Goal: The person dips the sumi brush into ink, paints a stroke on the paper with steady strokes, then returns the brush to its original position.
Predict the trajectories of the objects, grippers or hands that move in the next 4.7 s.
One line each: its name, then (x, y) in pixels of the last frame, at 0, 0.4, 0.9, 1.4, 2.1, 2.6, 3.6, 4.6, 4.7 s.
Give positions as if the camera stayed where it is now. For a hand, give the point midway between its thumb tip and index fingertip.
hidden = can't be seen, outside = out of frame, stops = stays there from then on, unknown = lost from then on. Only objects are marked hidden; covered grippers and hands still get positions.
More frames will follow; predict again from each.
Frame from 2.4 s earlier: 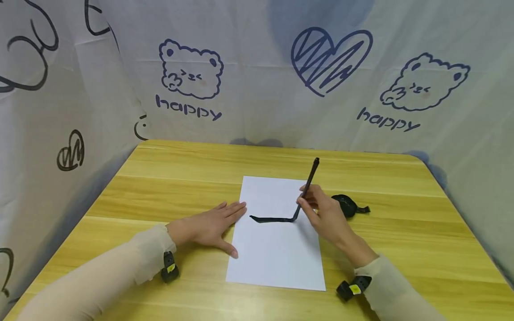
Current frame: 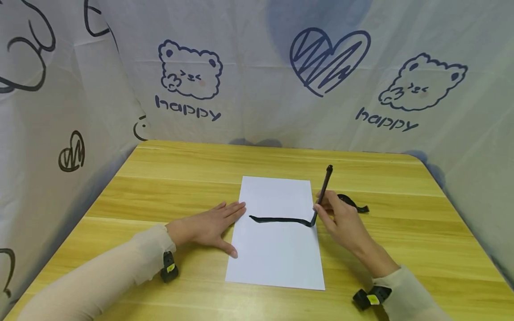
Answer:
black sumi brush: (321, 195) (321, 196) (319, 195) (321, 193) (338, 183) (349, 176) (374, 178) (364, 223) (363, 226)
right hand: (311, 201) (311, 201) (310, 201) (312, 199) (325, 190) (336, 183) (359, 184) (354, 219) (354, 223)

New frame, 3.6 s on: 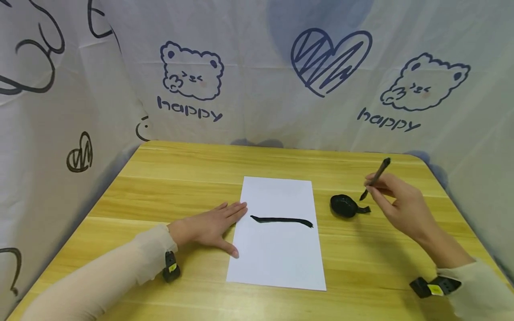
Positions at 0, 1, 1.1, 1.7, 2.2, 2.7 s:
black sumi brush: (375, 179) (365, 224) (364, 227) (367, 233) (367, 237) (370, 241)
right hand: (360, 185) (355, 220) (356, 223) (358, 231) (358, 235) (360, 236)

